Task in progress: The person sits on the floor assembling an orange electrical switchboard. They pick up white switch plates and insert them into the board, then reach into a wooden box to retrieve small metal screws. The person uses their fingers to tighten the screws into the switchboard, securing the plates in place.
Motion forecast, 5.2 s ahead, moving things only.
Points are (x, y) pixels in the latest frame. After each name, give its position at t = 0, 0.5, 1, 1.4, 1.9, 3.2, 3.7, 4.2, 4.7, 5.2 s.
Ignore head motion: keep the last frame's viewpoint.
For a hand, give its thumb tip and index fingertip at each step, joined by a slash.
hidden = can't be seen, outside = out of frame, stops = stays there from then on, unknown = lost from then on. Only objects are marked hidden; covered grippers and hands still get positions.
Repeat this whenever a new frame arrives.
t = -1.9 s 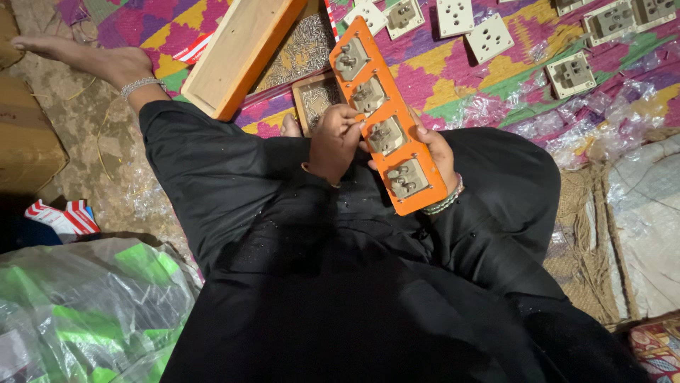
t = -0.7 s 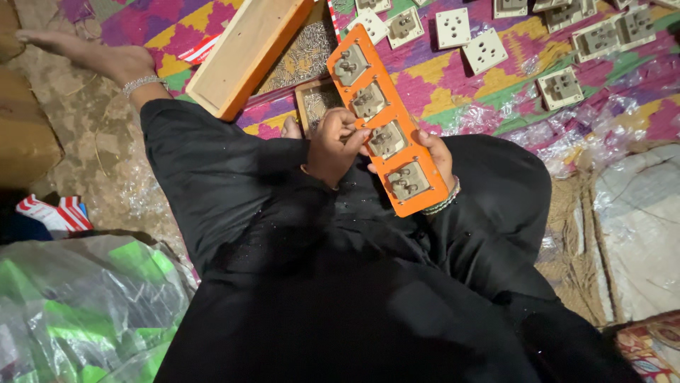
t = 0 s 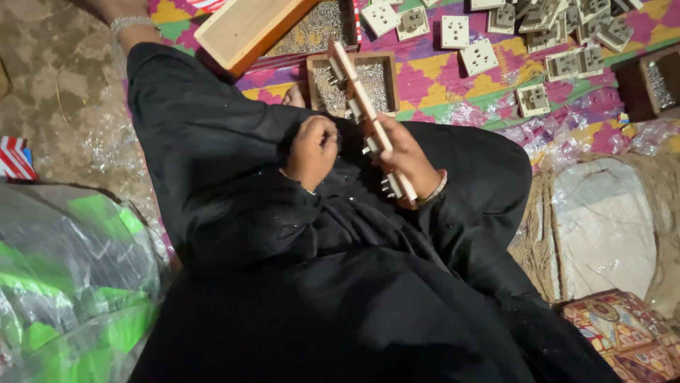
orange switchboard with white plates: (369, 122) (330, 145) (341, 151) (343, 146) (339, 142) (342, 146) (352, 158) (352, 158) (356, 159) (356, 162)
left hand: (331, 134)/(331, 130) (325, 175)/(317, 126) (317, 162)/(322, 120) (318, 157)/(326, 114) (315, 153)/(324, 112) (319, 154)/(327, 116) (327, 178)/(332, 129) (343, 167)/(340, 134) (374, 173)/(374, 168) (347, 147)/(344, 147)
right hand: (384, 153)/(373, 115) (369, 187)/(338, 156) (367, 187)/(334, 155) (363, 70)/(369, 46) (363, 40)/(366, 41) (357, 22)/(355, 15) (398, 139)/(388, 133) (390, 161)/(382, 157) (380, 170)/(370, 156) (427, 158)/(426, 152)

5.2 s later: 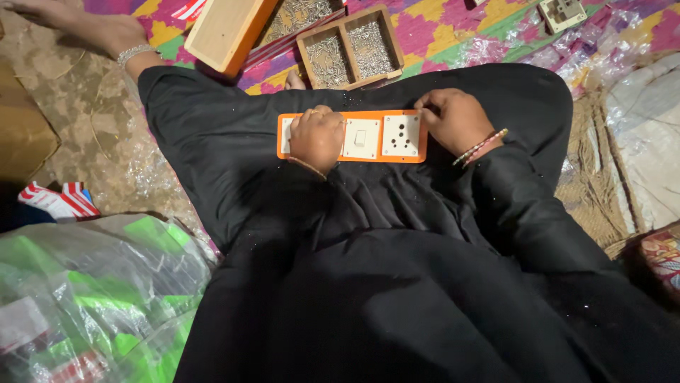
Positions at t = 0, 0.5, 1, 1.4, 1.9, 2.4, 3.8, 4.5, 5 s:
orange switchboard with white plates: (350, 136) (349, 137) (349, 135) (350, 132) (334, 127) (323, 139) (326, 139) (327, 139) (321, 142)
left hand: (340, 123)/(337, 124) (345, 127)/(344, 127) (346, 140)/(350, 117) (352, 162)/(352, 110) (342, 147)/(336, 100) (340, 155)/(320, 122) (340, 159)/(324, 121) (343, 161)/(323, 123) (341, 154)/(318, 125)
right hand: (425, 114)/(423, 108) (420, 109)/(423, 111) (418, 106)/(426, 108) (412, 103)/(427, 100) (406, 91)/(418, 94) (403, 89)/(419, 99) (405, 90)/(417, 94) (406, 88)/(418, 89) (396, 93)/(405, 79)

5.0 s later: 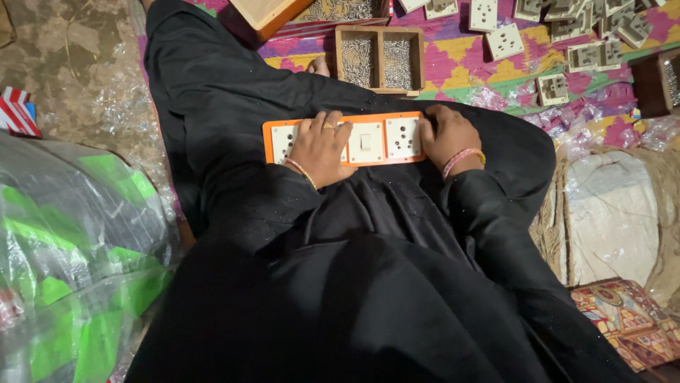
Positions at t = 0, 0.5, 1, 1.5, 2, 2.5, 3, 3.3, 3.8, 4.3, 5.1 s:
orange switchboard with white plates: (345, 140) (342, 141) (342, 141) (343, 138) (346, 142) (360, 131) (359, 131) (346, 135) (343, 138) stops
left hand: (357, 158)/(348, 124) (352, 161)/(348, 121) (352, 164)/(352, 124) (350, 167)/(348, 130) (354, 167)/(354, 123) (365, 155)/(356, 111) (365, 156)/(358, 115) (356, 161)/(349, 113) (352, 158)/(353, 116) stops
right hand: (422, 120)/(431, 111) (379, 162)/(381, 134) (380, 162)/(380, 138) (380, 158)/(379, 135) (383, 163)/(385, 138) (384, 164)/(381, 163) (383, 159)/(380, 165) (398, 169)/(390, 162) (393, 167)/(387, 168) (382, 164)/(381, 165) (356, 162)/(364, 153)

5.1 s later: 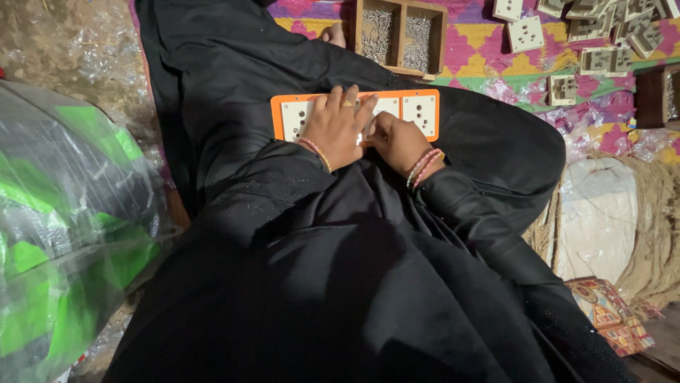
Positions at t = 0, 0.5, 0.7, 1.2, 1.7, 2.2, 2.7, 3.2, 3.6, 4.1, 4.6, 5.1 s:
right hand: (365, 143)/(375, 134) (369, 135)/(379, 132) (377, 145)/(378, 139) (390, 156)/(374, 139) (385, 159)/(370, 139) (422, 153)/(415, 133) (419, 147)/(406, 141) (420, 139)/(416, 138) (420, 131)/(418, 131) (412, 113)/(410, 111) (401, 109)/(399, 106) (407, 114)/(402, 109)

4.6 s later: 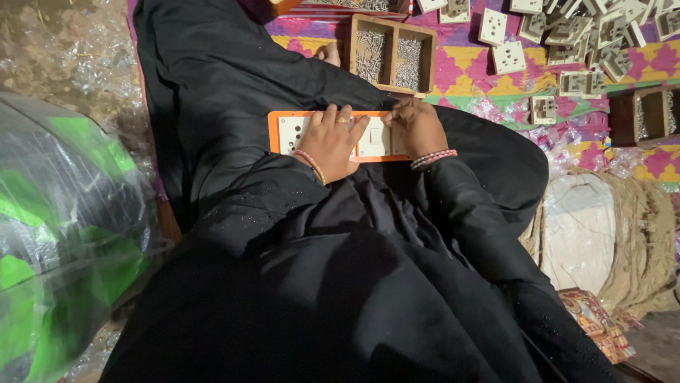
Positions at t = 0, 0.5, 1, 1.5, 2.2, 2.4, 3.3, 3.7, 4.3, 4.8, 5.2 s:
left hand: (355, 157)/(365, 113) (355, 157)/(365, 113) (352, 158)/(365, 112) (356, 152)/(365, 107) (353, 141)/(363, 107) (354, 151)/(362, 109) (354, 169)/(361, 127) (354, 168)/(361, 125) (350, 171)/(362, 129) (364, 167)/(365, 126) (356, 164)/(370, 121)
right hand: (391, 121)/(390, 118) (397, 126)/(392, 122) (396, 133)/(387, 122) (404, 81)/(402, 69) (384, 24)/(385, 24) (382, 24)/(383, 27) (406, 7)/(404, 9) (414, 97)/(413, 93) (392, 168)/(393, 164) (386, 166)/(379, 166) (386, 158)/(385, 155)

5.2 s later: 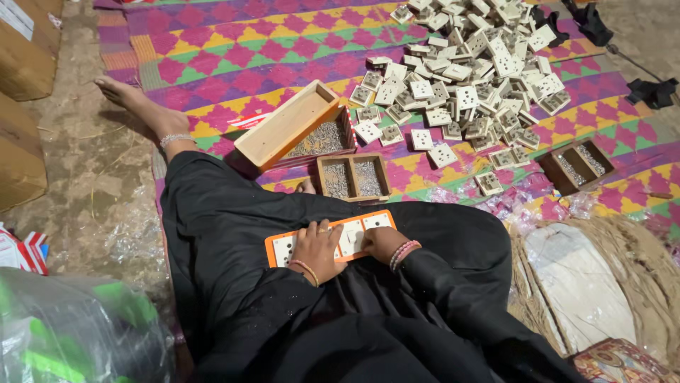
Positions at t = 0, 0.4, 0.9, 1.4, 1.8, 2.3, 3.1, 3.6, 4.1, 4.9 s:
right hand: (367, 249)/(366, 247) (365, 254)/(364, 251) (383, 248)/(376, 245) (381, 240)/(380, 234) (355, 189)/(348, 175) (382, 230)/(380, 225) (371, 269)/(372, 258) (369, 266)/(374, 262) (373, 265)/(376, 263) (338, 188)/(339, 184)

